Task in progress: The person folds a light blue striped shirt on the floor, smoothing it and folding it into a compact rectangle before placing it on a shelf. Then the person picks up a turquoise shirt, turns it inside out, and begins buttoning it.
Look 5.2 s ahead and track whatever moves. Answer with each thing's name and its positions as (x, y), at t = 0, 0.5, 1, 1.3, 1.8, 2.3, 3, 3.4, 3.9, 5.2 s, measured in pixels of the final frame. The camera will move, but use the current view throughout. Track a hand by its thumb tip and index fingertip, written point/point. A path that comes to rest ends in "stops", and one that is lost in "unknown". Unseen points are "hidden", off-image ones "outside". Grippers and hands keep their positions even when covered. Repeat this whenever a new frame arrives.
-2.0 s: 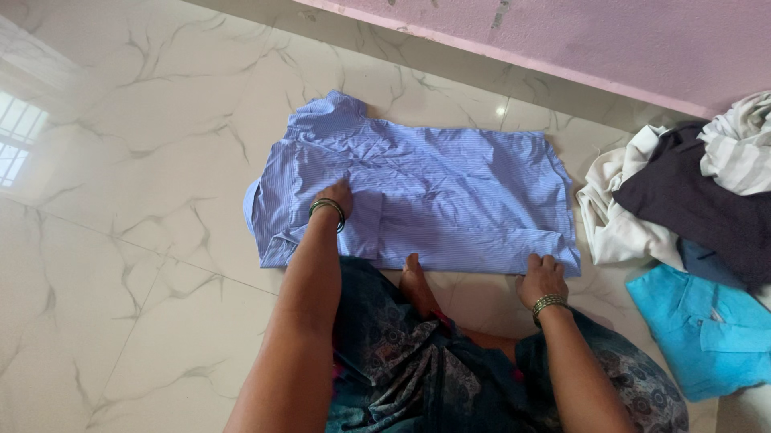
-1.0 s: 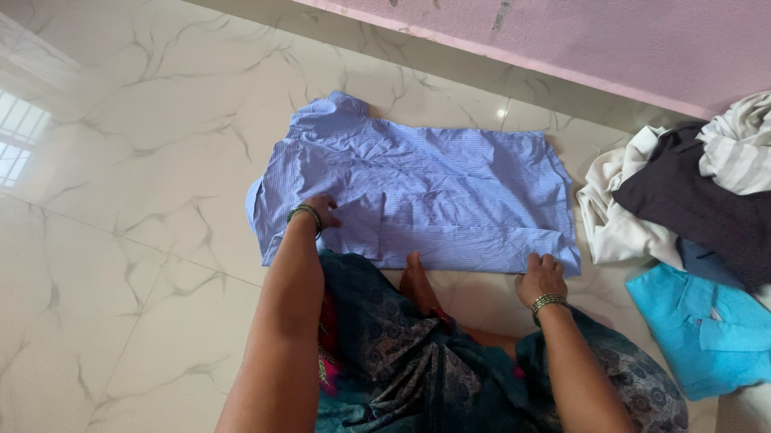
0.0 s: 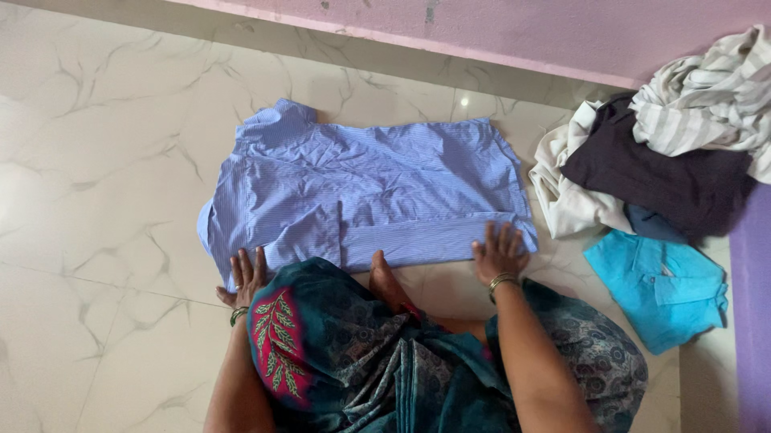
light blue striped shirt: (367, 195) (368, 195) (373, 199) (374, 200) (366, 199) (365, 207) (360, 207) (363, 213) (373, 208) (372, 214)
left hand: (285, 275)/(258, 249) (278, 279)/(252, 249) (282, 252)/(266, 228) (370, 239)/(364, 208) (388, 245)/(384, 219) stops
right hand: (473, 241)/(491, 220) (504, 275)/(518, 235) (518, 245)/(528, 237) (479, 227)/(490, 203) (512, 186)/(530, 170) (525, 185)/(531, 184) (499, 170)/(509, 157) (510, 151)/(514, 154) (416, 224)/(424, 192) (450, 182)/(460, 158)

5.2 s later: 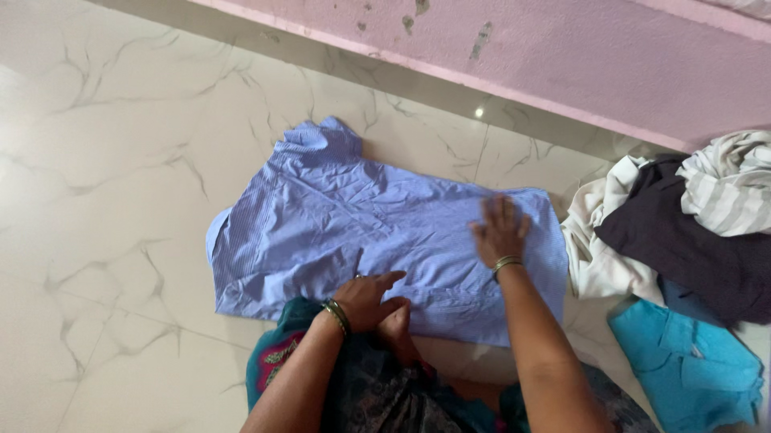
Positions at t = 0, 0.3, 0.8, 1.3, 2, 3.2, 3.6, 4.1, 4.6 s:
light blue striped shirt: (385, 244) (389, 241) (399, 241) (403, 239) (418, 258) (399, 250) (399, 247) (399, 250) (412, 256)
left hand: (405, 301)/(402, 270) (404, 300)/(400, 268) (400, 296)/(395, 270) (395, 295)/(387, 273) (392, 292)/(384, 270) (345, 158)/(332, 127) (346, 142)/(328, 113) (327, 147)/(331, 138) (335, 184)/(321, 173)
right hand: (475, 221)/(488, 196) (475, 258)/(489, 228) (543, 336)/(559, 287) (556, 348)/(549, 341) (542, 353)/(546, 328) (514, 344)/(532, 306) stops

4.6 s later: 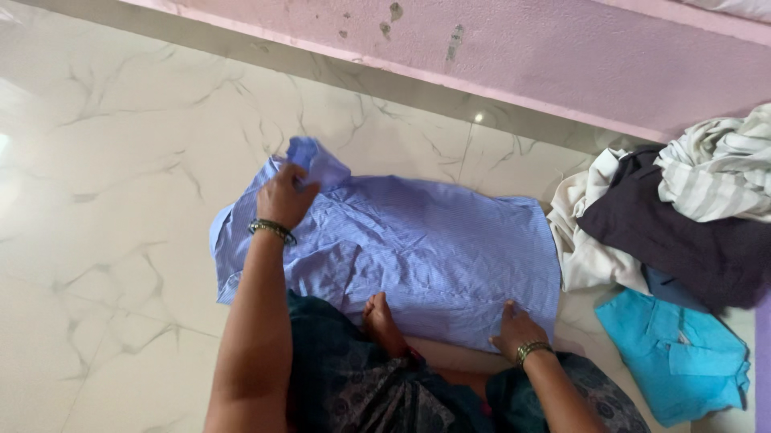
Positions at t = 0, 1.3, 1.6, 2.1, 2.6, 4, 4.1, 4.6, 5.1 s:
left hand: (314, 185)/(300, 174) (286, 248)/(282, 239) (273, 238)/(268, 233) (261, 244)/(258, 240) (278, 253)/(276, 249) (276, 278)/(272, 264) (276, 280)/(269, 265) (230, 241)/(230, 232) (323, 211)/(326, 194)
right hand: (490, 337)/(511, 299) (516, 216)/(508, 209) (523, 238)/(521, 234) (519, 275)/(515, 272) (520, 293)/(512, 276) (505, 297)/(514, 276) stops

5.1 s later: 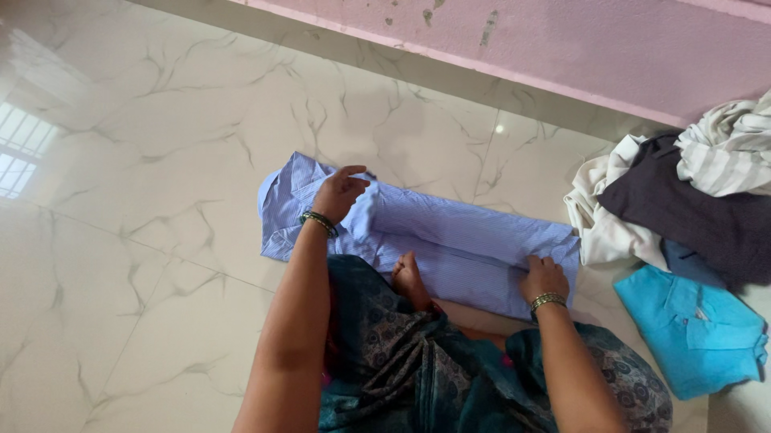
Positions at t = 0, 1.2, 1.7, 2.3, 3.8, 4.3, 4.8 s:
light blue striped shirt: (416, 237) (416, 242) (415, 242) (415, 242) (410, 243) (421, 234) (442, 230)
left hand: (359, 183)/(362, 169) (326, 194)/(325, 194) (319, 199)/(316, 202) (332, 198)/(334, 197) (346, 255)/(349, 224) (357, 251)/(357, 210) (369, 219)/(372, 209)
right hand: (524, 275)/(529, 258) (383, 248)/(373, 232) (369, 264)/(363, 251) (372, 264)/(365, 248) (533, 265)/(573, 272) (544, 263)/(558, 261) (570, 263)/(578, 260)

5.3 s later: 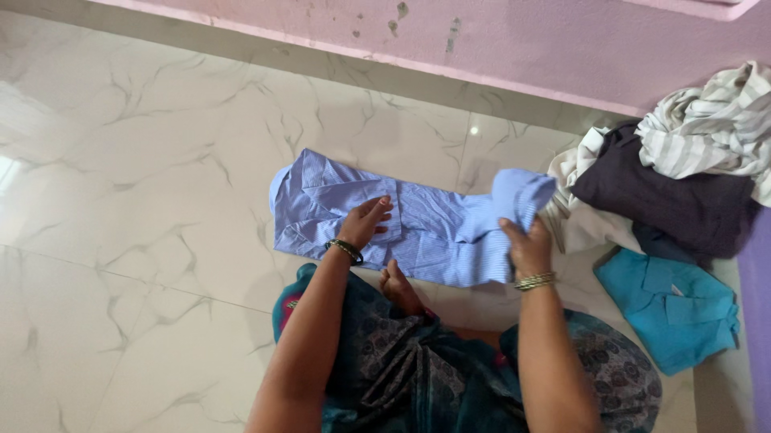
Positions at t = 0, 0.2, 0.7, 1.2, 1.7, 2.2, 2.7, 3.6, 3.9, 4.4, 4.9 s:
light blue striped shirt: (410, 226) (392, 219) (363, 209) (351, 208) (347, 213) (393, 215) (411, 222) (423, 224) (434, 224) stops
left hand: (384, 200)/(389, 199) (380, 190)/(396, 195) (362, 196)/(360, 193) (312, 182)/(304, 178) (297, 212)/(272, 192) (327, 217)/(322, 194) (355, 211)/(347, 192) (356, 211)/(350, 204) (366, 198)/(366, 181) (382, 217)/(377, 207) (375, 197)/(375, 196)
right hand: (499, 220)/(510, 204) (440, 210)/(449, 198) (365, 229)/(369, 207) (432, 248)/(449, 234) (407, 240)/(425, 231) (463, 239)/(471, 235) (482, 250)/(488, 246) (492, 245)/(499, 251) (504, 251)/(512, 252) (462, 256)/(474, 235) (461, 254)/(474, 233)

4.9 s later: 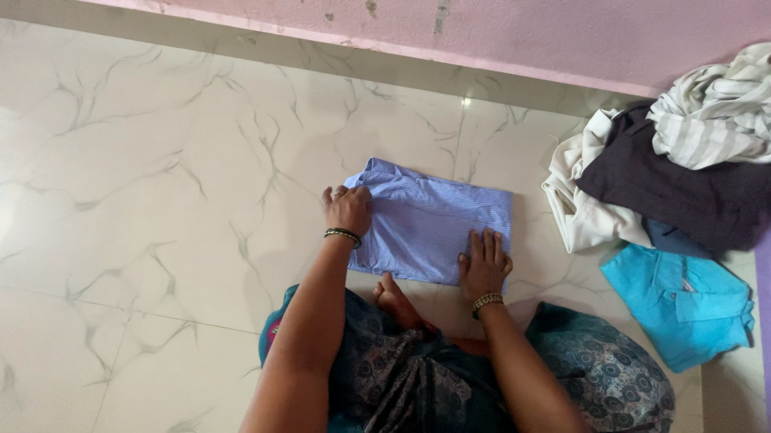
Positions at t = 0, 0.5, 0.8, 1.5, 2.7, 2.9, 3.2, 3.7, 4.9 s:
light blue striped shirt: (429, 225) (424, 227) (423, 226) (446, 230) (458, 236) (457, 235) (456, 231) (451, 235) (456, 226)
left hand: (366, 203)/(366, 201) (410, 240)/(414, 203) (416, 249)/(413, 208) (445, 258)/(438, 213) (403, 203)/(405, 194) (399, 184)/(403, 173) (450, 238)/(444, 199) (458, 272)/(442, 230) (444, 291)/(449, 257)
right hand: (462, 256)/(475, 232) (428, 253)/(442, 226) (414, 238)/(423, 211) (475, 239)/(506, 214) (491, 246)/(510, 229) (491, 247)/(511, 227) (470, 246)/(493, 222) (465, 253)/(485, 224) (466, 284)/(474, 244)

